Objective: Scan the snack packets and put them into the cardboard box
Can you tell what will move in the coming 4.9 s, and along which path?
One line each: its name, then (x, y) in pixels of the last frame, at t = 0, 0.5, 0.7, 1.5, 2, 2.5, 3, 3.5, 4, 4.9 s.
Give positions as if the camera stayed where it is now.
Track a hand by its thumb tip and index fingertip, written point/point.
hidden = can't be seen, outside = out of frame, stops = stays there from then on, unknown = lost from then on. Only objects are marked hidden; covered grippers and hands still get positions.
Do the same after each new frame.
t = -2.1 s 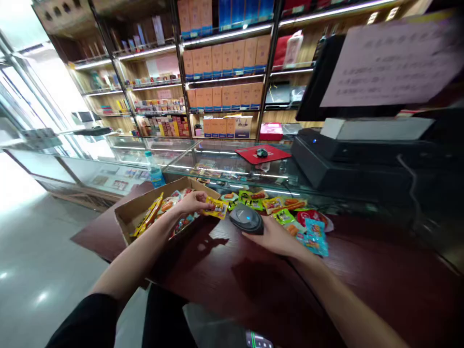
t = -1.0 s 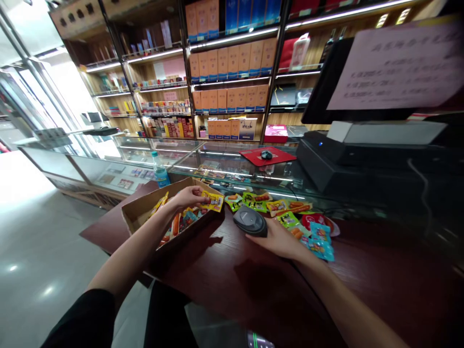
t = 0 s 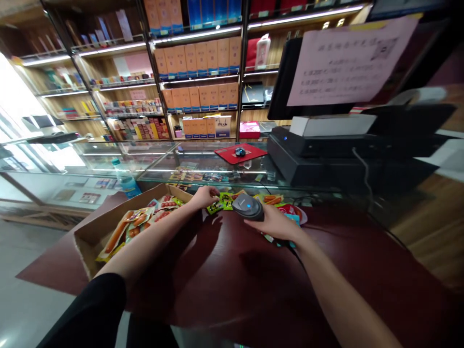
gray handheld barcode scanner: (248, 207) (258, 203) (254, 205) (215, 240) (216, 239) (220, 234) (223, 229) (257, 216) (254, 221) (236, 234)
green snack packet: (215, 206) (229, 203) (226, 203) (185, 227) (187, 225) (152, 216) (150, 235) (150, 235) (150, 235) hidden
green snack packet: hidden hidden hidden (207, 212) (207, 212) (207, 212) (207, 212) (227, 204) (218, 206) (196, 202)
left hand: (218, 200)/(218, 196) (229, 198)/(230, 197) (224, 197)/(225, 197) (183, 227)/(177, 223) (183, 228)/(180, 222) (150, 217)/(147, 214) (179, 206)/(175, 205) (235, 209)/(229, 203) (228, 208)/(222, 205) (191, 206)/(185, 204)
right hand: (245, 221)/(244, 210) (254, 216)/(254, 206) (251, 218)/(249, 208) (214, 258)/(209, 243) (215, 257)/(210, 242) unknown

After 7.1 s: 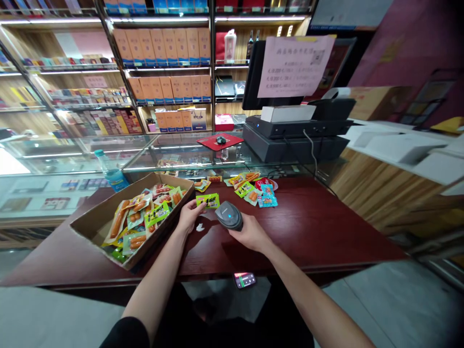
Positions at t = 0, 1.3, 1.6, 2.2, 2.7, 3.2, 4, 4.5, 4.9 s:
gray handheld barcode scanner: (230, 217) (246, 208) (270, 207) (263, 214) (231, 220) (227, 231) (223, 224) (259, 215) (299, 213)
green snack packet: (244, 189) (244, 189) (246, 190) (234, 194) (204, 209) (207, 213) (156, 215) stops
left hand: (207, 203)/(206, 200) (218, 196)/(217, 193) (243, 195)/(239, 191) (233, 199)/(231, 192) (200, 209)/(200, 207) (202, 210)/(199, 211) (133, 196)/(125, 190) (229, 192)/(225, 188) (268, 201)/(261, 190)
right hand: (230, 229)/(226, 218) (243, 219)/(242, 208) (267, 217)/(266, 209) (262, 225)/(259, 213) (227, 232)/(226, 224) (225, 244)/(223, 236) (221, 237)/(219, 227) (256, 226)/(253, 215) (294, 222)/(293, 216)

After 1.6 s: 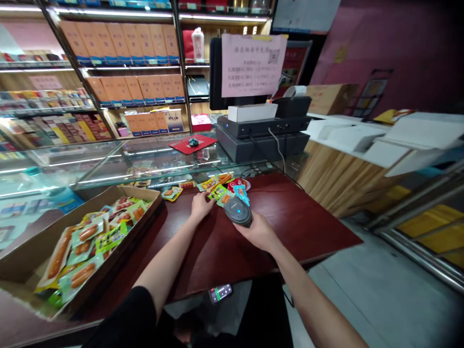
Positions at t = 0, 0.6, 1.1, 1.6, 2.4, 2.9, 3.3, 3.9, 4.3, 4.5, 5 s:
gray handheld barcode scanner: (238, 212) (231, 220) (195, 233) (191, 246) (185, 240) (223, 224) (264, 215) (265, 217) (208, 240) (197, 249) (189, 254)
green snack packet: (218, 193) (207, 199) (170, 222) (174, 225) (111, 238) stops
blue snack packet: (244, 200) (244, 200) (244, 200) (244, 200) (244, 200) (244, 200) (244, 200) (234, 199) (188, 220) (176, 226) (172, 225)
left hand: (215, 199)/(211, 195) (205, 205)/(203, 198) (161, 225)/(164, 221) (162, 226)/(162, 226) (59, 227)/(52, 220) (194, 201)/(192, 196) (239, 203)/(232, 193) (233, 204)/(231, 203) (190, 218)/(183, 219) (174, 225)/(171, 225) (168, 226)/(167, 223)
right hand: (235, 223)/(234, 214) (230, 232)/(227, 219) (190, 248)/(191, 237) (189, 262)/(187, 252) (182, 255)/(181, 243) (221, 237)/(218, 225) (260, 226)/(258, 219) (262, 229)/(260, 221) (210, 255)/(204, 241) (199, 265)/(192, 249) (192, 271)/(184, 255)

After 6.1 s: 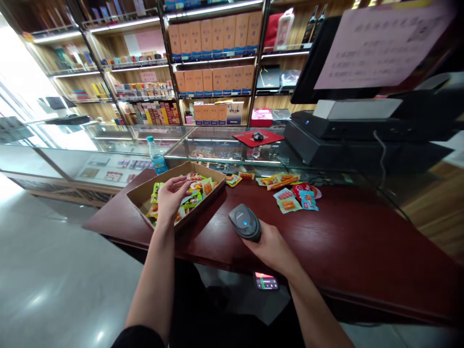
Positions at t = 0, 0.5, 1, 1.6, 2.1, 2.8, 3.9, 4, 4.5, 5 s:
gray handheld barcode scanner: (245, 222) (307, 226) (347, 236) (292, 228) (254, 228) (257, 228) (304, 229) (314, 232) (309, 184) (263, 193)
blue snack packet: (202, 199) (175, 201) (175, 201) (175, 201) (175, 201) (175, 201) hidden hidden hidden hidden
green snack packet: (289, 204) (289, 204) (292, 206) (253, 206) (230, 208) (231, 206) (187, 203) stops
blue snack packet: (283, 194) (283, 194) (283, 194) (283, 194) (283, 194) (283, 194) (283, 194) (280, 197) (262, 195) (247, 184)
left hand: (192, 182)/(187, 179) (272, 196)/(266, 192) (297, 214)/(293, 204) (256, 205)/(252, 213) (230, 204)/(229, 204) (231, 201)/(229, 202) (274, 199)/(273, 195) (284, 204)/(283, 194) (264, 189)/(261, 190) (247, 179)/(241, 181)
right hand: (246, 236)/(241, 225) (307, 239)/(302, 227) (343, 246)/(339, 236) (292, 242)/(288, 229) (254, 242)/(248, 229) (256, 242)/(251, 228) (301, 242)/(297, 229) (312, 244)/(308, 231) (307, 195)/(304, 189) (264, 202)/(259, 195)

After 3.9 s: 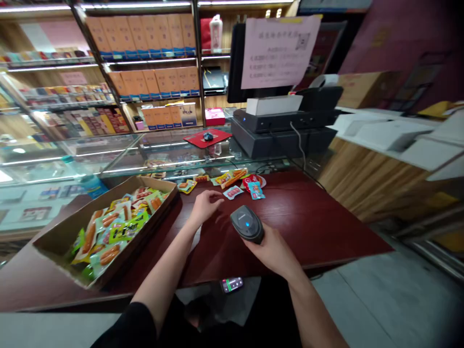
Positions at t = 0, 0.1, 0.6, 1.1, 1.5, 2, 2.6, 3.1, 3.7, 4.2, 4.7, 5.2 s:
gray handheld barcode scanner: (247, 224) (256, 224) (246, 179) (212, 196) (213, 195) (213, 185) (203, 193) (223, 186) (232, 188) (225, 194) (219, 200) (220, 192)
blue snack packet: (233, 192) (233, 193) (217, 196) (200, 189) (201, 189) (155, 191) (126, 222) stops
small yellow snack packet: (202, 178) (202, 178) (202, 178) (202, 178) (202, 178) (202, 178) (202, 178) (202, 178) (206, 191) (202, 194) (199, 205) (192, 191)
left hand: (223, 199)/(222, 195) (234, 201)/(232, 191) (215, 190)/(214, 191) (195, 184)/(191, 187) (196, 185)/(192, 187) (146, 191)/(140, 194) (120, 199)/(117, 200) (199, 182)/(200, 178) (206, 194)/(204, 195) (199, 196)/(195, 193) (205, 205)/(203, 202) (194, 189)/(189, 186)
right hand: (246, 237)/(242, 226) (256, 236)/(251, 225) (245, 191)/(243, 185) (213, 205)/(208, 198) (215, 204)/(212, 200) (215, 194)/(212, 188) (206, 203)/(200, 197) (228, 194)/(221, 189) (238, 197)/(233, 194) (231, 202)/(226, 199) (225, 210)/(219, 206) (225, 202)/(220, 198)

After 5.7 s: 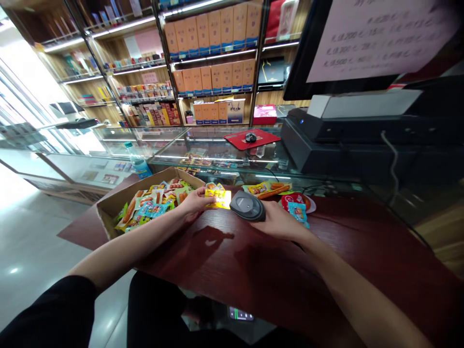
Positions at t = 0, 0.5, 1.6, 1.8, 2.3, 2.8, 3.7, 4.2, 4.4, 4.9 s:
gray handheld barcode scanner: (247, 207) (239, 218) (270, 197) (268, 199) (258, 206) (248, 210) (245, 218) (248, 216) (253, 209) (261, 203)
small yellow snack packet: (219, 198) (158, 200) hidden hidden hidden hidden hidden hidden hidden hidden
green snack packet: (213, 187) (213, 187) (222, 192) (232, 209) (220, 196) (219, 200) (185, 190) hidden hidden hidden
small yellow snack packet: (216, 191) (216, 191) (225, 194) (235, 214) (237, 224) stops
left hand: (220, 199)/(213, 194) (151, 185)/(144, 186) (220, 197)/(221, 193) (229, 214)/(232, 209) (223, 197)/(218, 192) (220, 202)/(213, 197) (184, 192)/(178, 188) (156, 187)/(154, 185) (197, 195)/(193, 193) (236, 231)/(232, 218)
right hand: (250, 221)/(246, 214) (240, 231)/(236, 227) (270, 211)/(265, 200) (268, 213)/(262, 202) (258, 219)/(253, 210) (247, 225)/(241, 212) (246, 231)/(240, 223) (246, 228)/(241, 219) (253, 222)/(248, 211) (260, 218)/(254, 206)

